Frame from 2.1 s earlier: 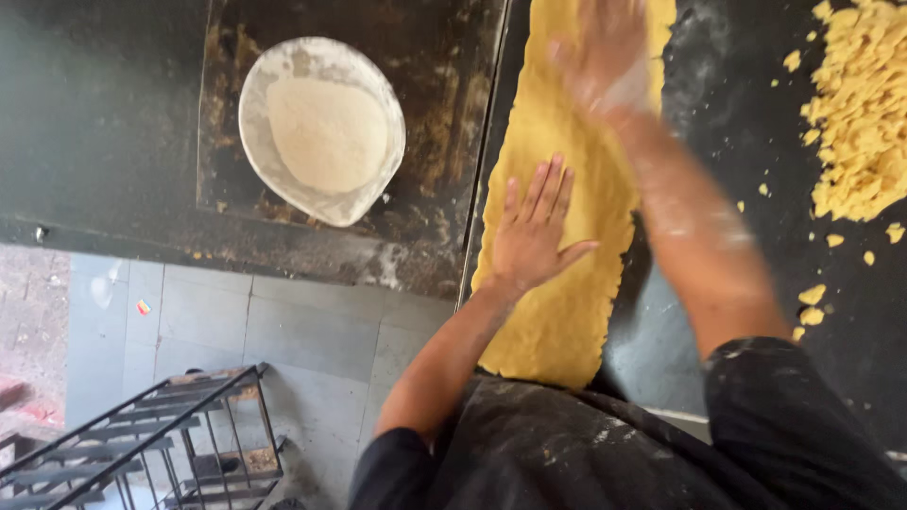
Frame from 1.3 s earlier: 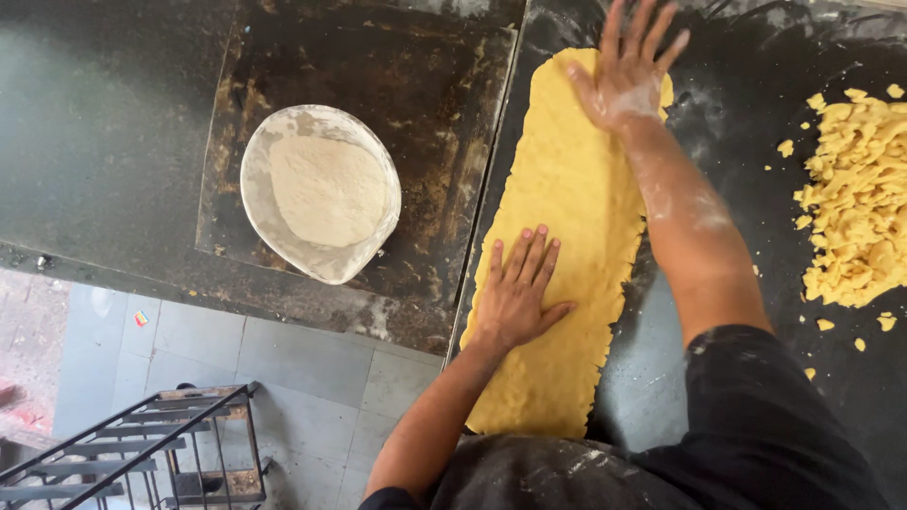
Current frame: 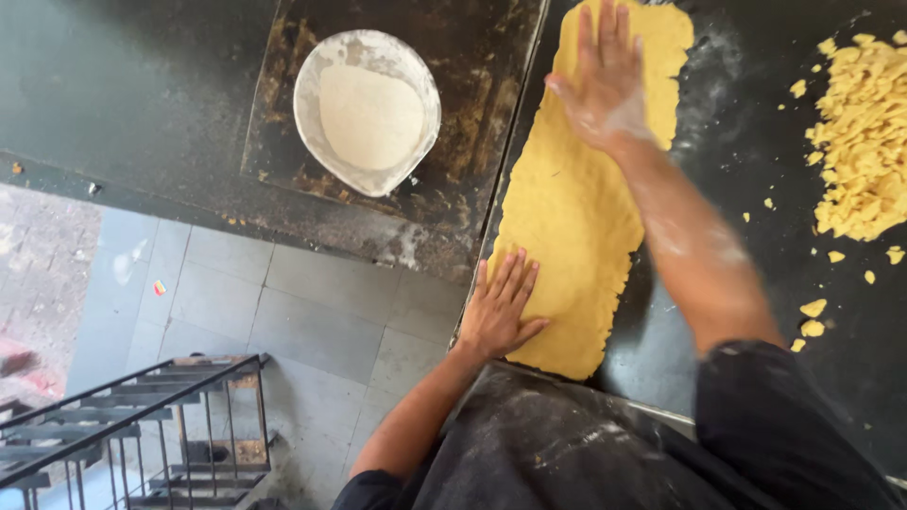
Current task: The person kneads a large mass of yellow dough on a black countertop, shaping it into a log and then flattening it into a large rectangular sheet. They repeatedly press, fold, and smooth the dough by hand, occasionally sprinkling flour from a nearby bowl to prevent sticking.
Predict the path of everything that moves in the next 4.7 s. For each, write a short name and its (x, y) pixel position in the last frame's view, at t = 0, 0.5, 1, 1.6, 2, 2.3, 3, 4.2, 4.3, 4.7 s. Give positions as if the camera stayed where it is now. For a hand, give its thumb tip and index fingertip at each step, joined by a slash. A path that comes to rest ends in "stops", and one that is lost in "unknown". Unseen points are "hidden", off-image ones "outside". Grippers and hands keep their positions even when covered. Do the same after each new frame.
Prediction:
yellow dough lump: (864, 170) (864, 170) (864, 170) (864, 170) (864, 170) (864, 170) (806, 170) (763, 288) (758, 283) (725, 293)
left hand: (546, 322)/(531, 265) (551, 329)/(523, 267) (539, 302)/(498, 242) (580, 270)/(554, 205) (591, 273)/(572, 212) (578, 280)/(557, 225) (800, 151)/(806, 116) (784, 271)/(774, 231) (801, 290)/(786, 220) (782, 285)/(755, 231)
right hand: (543, 90)/(579, 26) (498, 186)/(518, 136) (514, 240)/(538, 190) (615, 281)/(613, 254) (793, 274)/(821, 257) (774, 197)/(847, 188) (835, 118)/(846, 97) (749, 324)/(810, 241) (727, 327)/(799, 242) (734, 273)/(761, 235)

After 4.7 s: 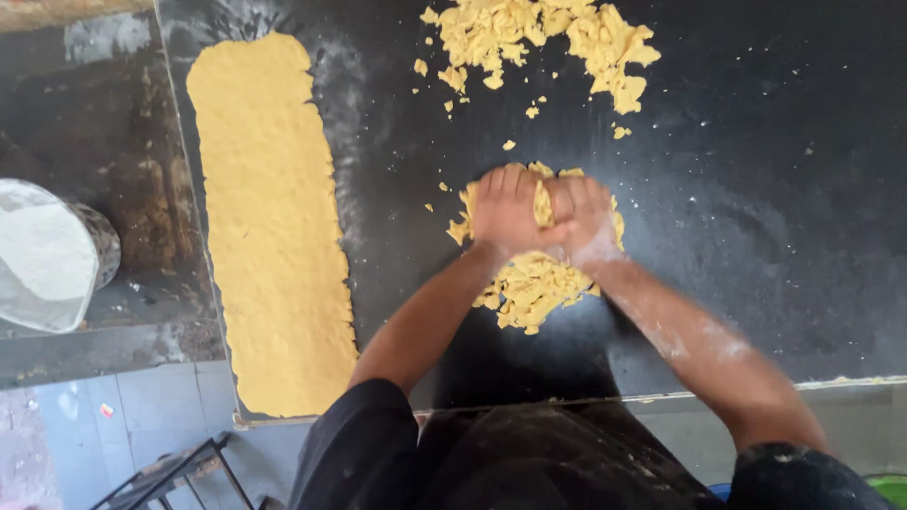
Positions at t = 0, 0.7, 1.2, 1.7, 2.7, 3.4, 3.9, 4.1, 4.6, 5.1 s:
yellow dough lump: (541, 248) (561, 220) (565, 269) (563, 254) (578, 325) (549, 172) (529, 180) (536, 248) (555, 268) (563, 334)
left hand: (573, 228)/(539, 180) (546, 195)/(535, 164) (600, 310)/(564, 247) (576, 230)/(549, 217) (606, 371)/(577, 313) (579, 161)/(545, 145) (552, 172)/(520, 151) (561, 290)/(526, 245) (500, 263)/(510, 249) (590, 367)/(555, 315)
right hand: (542, 225)/(545, 182) (594, 192)/(596, 178) (556, 296)/(563, 254) (578, 258)/(569, 211) (561, 384)/(577, 325) (546, 216)/(547, 144) (519, 215)/(523, 151) (538, 307)/(531, 252) (597, 249)/(582, 228) (555, 355)/(554, 320)

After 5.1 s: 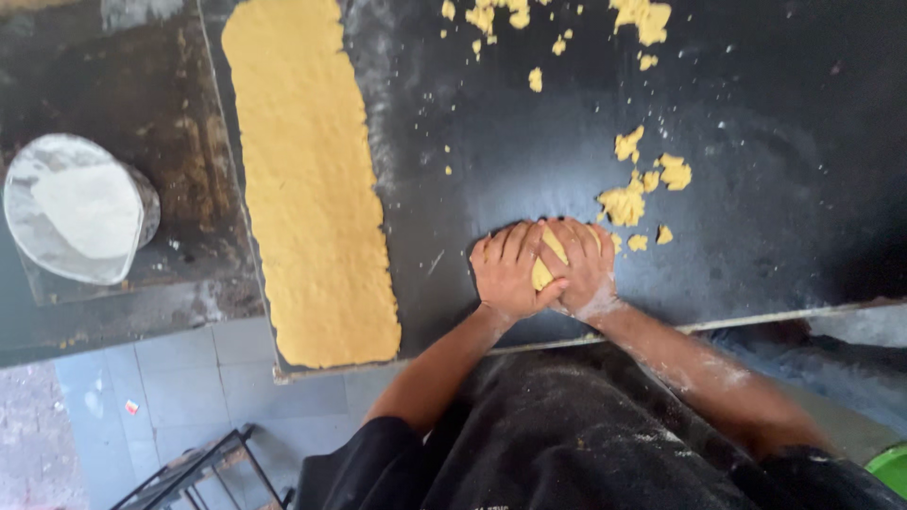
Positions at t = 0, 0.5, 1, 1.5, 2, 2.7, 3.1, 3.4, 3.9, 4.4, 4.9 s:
yellow dough lump: (547, 258) (533, 214) (565, 241) (529, 271) (633, 139) (561, 30) (576, 133) (570, 157) (559, 201) (579, 144) (568, 194)
left hand: (569, 276)/(538, 226) (542, 240)/(518, 188) (561, 228)/(562, 190) (549, 301)/(533, 236) (662, 134)/(639, 91) (572, 4)/outside (565, 207)/(553, 143) (521, 96)/(528, 93) (598, 244)/(572, 170) (605, 130)/(575, 97) (460, 138)/(479, 133)
right hand: (537, 276)/(537, 236) (521, 269)/(533, 198) (588, 231)/(577, 199) (522, 296)/(525, 251) (607, 169)/(637, 102) (546, 75)/outside (577, 211)/(577, 161) (608, 124)/(603, 114) (546, 230)/(559, 182) (570, 156)/(585, 110) (675, 164)/(666, 149)

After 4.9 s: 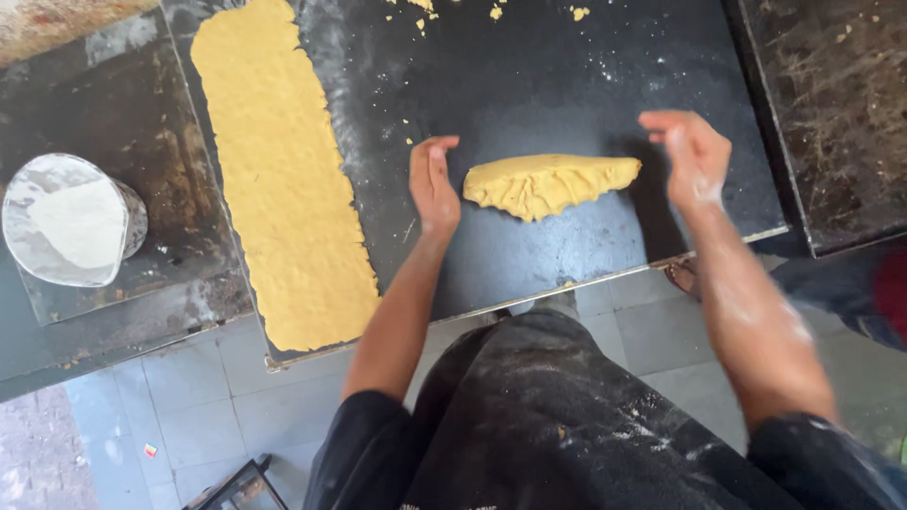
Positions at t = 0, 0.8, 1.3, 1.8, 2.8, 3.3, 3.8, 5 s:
yellow dough lump: (547, 184) (563, 200) (588, 159) (592, 207) (587, 176) (580, 216) (574, 259) (599, 177)
left hand: (435, 150)/(452, 142) (587, 194)/(558, 164) (609, 154)/(578, 127) (528, 216)/(521, 173) (627, 156)/(580, 123) (555, 265)/(533, 213) (557, 263)/(544, 213) (490, 169)/(487, 146)
right hand: (641, 138)/(630, 126) (553, 226)/(565, 169) (578, 189)/(592, 130) (753, 160)/(697, 145) (579, 175)/(587, 139) (609, 278)/(603, 240) (589, 291)/(609, 225) (725, 156)/(686, 146)

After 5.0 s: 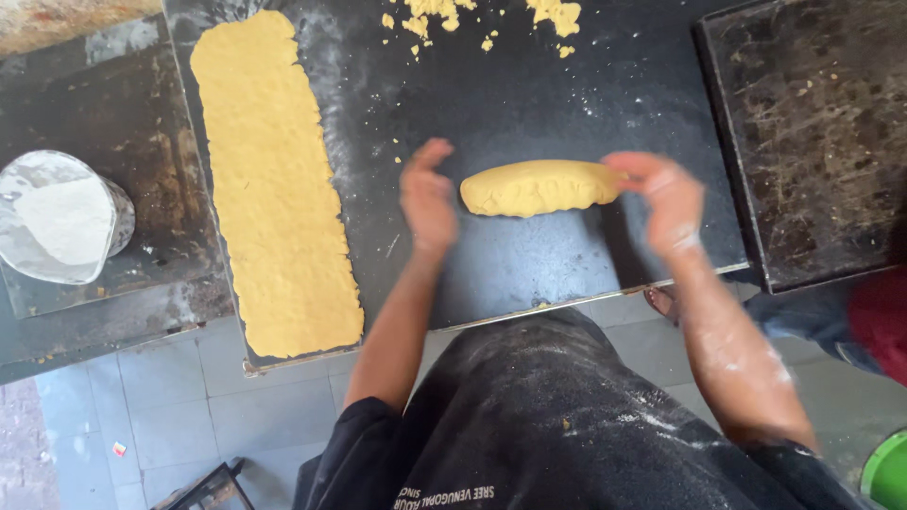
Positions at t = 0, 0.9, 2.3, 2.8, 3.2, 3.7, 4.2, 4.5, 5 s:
yellow dough lump: (541, 187) (523, 166) (547, 205) (553, 133) (553, 130) (556, 183) (572, 233) (568, 208) (569, 229)
left hand: (442, 170)/(443, 150) (550, 161)/(518, 145) (557, 247)/(534, 182) (570, 157)/(536, 101) (565, 110)/(520, 71) (528, 188)/(503, 156) (538, 273)/(513, 218) (540, 187)/(505, 140) (541, 274)/(522, 211)
right hand: (648, 174)/(620, 166) (518, 179)/(525, 146) (530, 238)/(545, 188) (530, 162)/(540, 110) (526, 129)/(534, 67) (531, 229)/(539, 187) (525, 274)/(527, 228) (522, 198)/(519, 161) (530, 273)/(529, 225)

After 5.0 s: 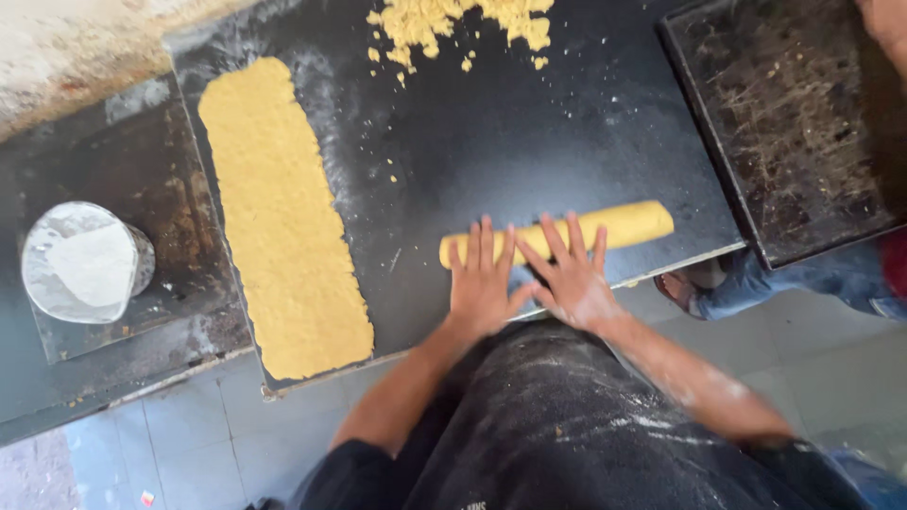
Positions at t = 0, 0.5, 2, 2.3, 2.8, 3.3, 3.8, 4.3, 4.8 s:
yellow dough lump: (557, 238) (567, 254) (436, 251) (442, 243) (455, 236) (455, 231) (451, 238) (449, 268) (503, 236)
pile of yellow dough scraps: (459, 17) (459, 17) (520, 64) (569, 35) (597, 37) (597, 37) (597, 36) (598, 50) (637, 37)
left hand: (537, 286)/(510, 226) (528, 289)/(503, 237) (451, 281)/(437, 271) (457, 267)/(417, 249) (468, 255)/(421, 238) (472, 256)/(428, 237) (454, 263)/(417, 247) (441, 312)/(392, 292) (555, 309)/(500, 265)
right hand: (526, 286)/(520, 240) (607, 270)/(625, 217) (452, 71)/(455, 59) (545, 56)/(551, 49) (438, 98)/(441, 92) (401, 67)/(400, 50) (526, 82)/(533, 81) (529, 112)/(530, 101) (493, 232)/(475, 212)

